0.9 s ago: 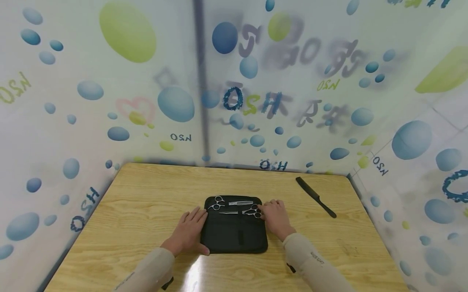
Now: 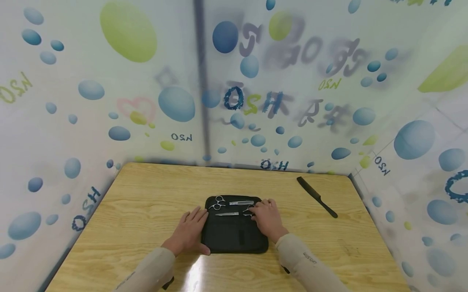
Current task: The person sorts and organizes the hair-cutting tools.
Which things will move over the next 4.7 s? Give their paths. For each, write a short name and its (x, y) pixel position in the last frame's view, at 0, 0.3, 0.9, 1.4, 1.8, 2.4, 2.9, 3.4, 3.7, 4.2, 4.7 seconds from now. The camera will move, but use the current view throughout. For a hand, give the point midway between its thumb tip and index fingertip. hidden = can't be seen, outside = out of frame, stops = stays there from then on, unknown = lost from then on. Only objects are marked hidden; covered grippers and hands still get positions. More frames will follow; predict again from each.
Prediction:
right hand: (246, 214) (245, 214) (243, 214) (241, 214) (242, 213) (284, 204) (321, 208) (322, 211) (324, 211) (324, 215) (323, 216)

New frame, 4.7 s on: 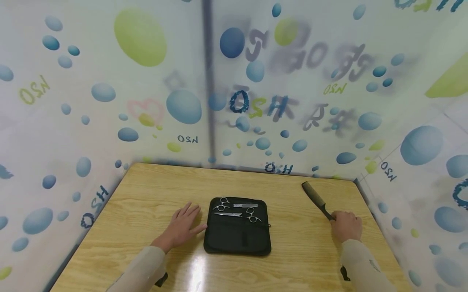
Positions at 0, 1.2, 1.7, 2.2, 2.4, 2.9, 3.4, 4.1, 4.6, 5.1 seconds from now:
black handled comb: (321, 204) (283, 196) (260, 200) (242, 208) (236, 212) (235, 217) (234, 219) (234, 221) (236, 226) (236, 228)
left hand: (199, 216) (204, 212) (213, 213) (222, 213) (224, 215) (225, 218) (223, 218) (219, 218) (205, 217) (204, 223)
right hand: (327, 220) (292, 209) (273, 210) (257, 216) (251, 219) (246, 223) (244, 223) (245, 221) (262, 217) (262, 227)

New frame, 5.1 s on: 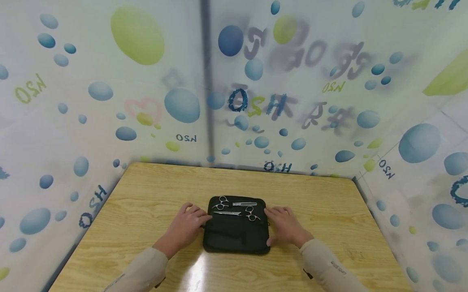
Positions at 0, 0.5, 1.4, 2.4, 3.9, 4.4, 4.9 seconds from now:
left hand: (203, 222) (204, 226) (208, 230) (216, 234) (220, 236) (210, 235) (212, 235)

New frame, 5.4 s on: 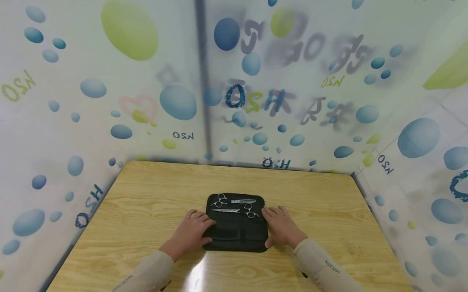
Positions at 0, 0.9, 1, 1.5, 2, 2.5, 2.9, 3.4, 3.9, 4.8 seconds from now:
left hand: (210, 233) (207, 234) (208, 234) (206, 233) (200, 213) (203, 206) (204, 204) (204, 203) (204, 201) (204, 195)

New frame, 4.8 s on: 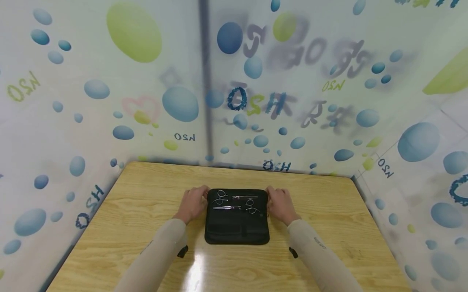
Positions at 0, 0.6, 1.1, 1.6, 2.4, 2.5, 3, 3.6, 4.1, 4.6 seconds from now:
left hand: (205, 197) (205, 202) (204, 212) (203, 217) (207, 217) (212, 217) (229, 227) stops
right hand: (264, 198) (264, 203) (266, 212) (266, 220) (267, 218) (268, 214) (264, 214) (266, 216) (272, 222) (272, 230)

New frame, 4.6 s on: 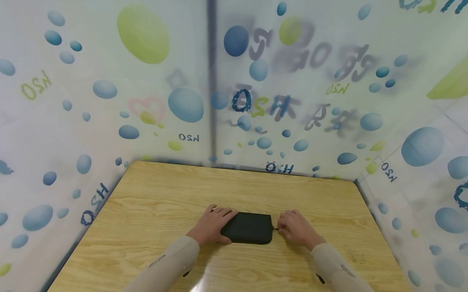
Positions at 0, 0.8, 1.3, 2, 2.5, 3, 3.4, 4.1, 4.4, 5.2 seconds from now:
right hand: (275, 231) (274, 240) (274, 243) (269, 248) (263, 250) (255, 251) (250, 250) (253, 236) (253, 236) (255, 228)

